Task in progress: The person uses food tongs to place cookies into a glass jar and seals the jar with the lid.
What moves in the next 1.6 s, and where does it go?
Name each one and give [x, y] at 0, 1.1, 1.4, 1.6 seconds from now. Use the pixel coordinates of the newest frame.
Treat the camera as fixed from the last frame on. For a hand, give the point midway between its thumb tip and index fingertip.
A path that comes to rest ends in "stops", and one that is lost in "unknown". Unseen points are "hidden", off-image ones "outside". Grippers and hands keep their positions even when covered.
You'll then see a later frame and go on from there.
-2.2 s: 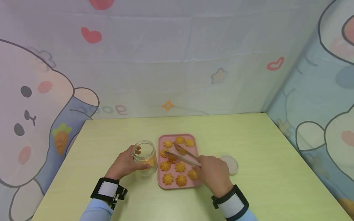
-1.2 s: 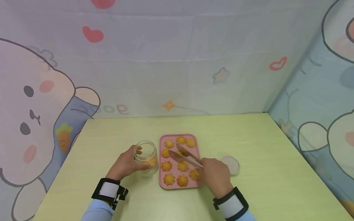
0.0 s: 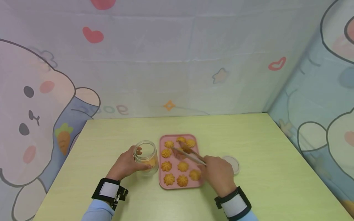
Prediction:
metal food tongs: [192, 155] [191, 147] [186, 145] [183, 144]
golden swirl cookie: [181, 149] [176, 141] [171, 139] [167, 138]
right hand: [203, 163] [201, 156] [198, 154] [196, 153]

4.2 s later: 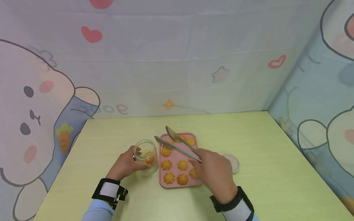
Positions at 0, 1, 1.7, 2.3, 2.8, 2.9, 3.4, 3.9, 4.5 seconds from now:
metal food tongs: [183, 147] [183, 163] [186, 161] [183, 162] [184, 162] [185, 160] [188, 158] [191, 154] [189, 146]
golden swirl cookie: [166, 165] [166, 165] [168, 161] [170, 158] [171, 157] [172, 156] [176, 154] [179, 148] [174, 137]
right hand: [195, 154] [196, 170] [198, 169] [197, 170] [197, 169] [197, 169] [200, 166] [202, 161] [200, 153]

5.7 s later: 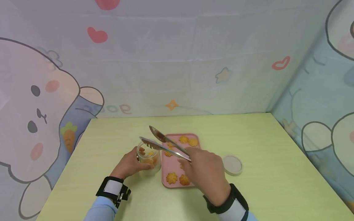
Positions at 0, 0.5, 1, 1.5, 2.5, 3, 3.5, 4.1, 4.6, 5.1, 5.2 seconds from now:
metal food tongs: [170, 145] [175, 144] [180, 142] [187, 145] [199, 163] [199, 167] stops
right hand: [187, 156] [190, 154] [194, 152] [199, 154] [209, 171] [210, 176] [210, 178] [210, 179] [210, 179] [210, 176] [210, 175]

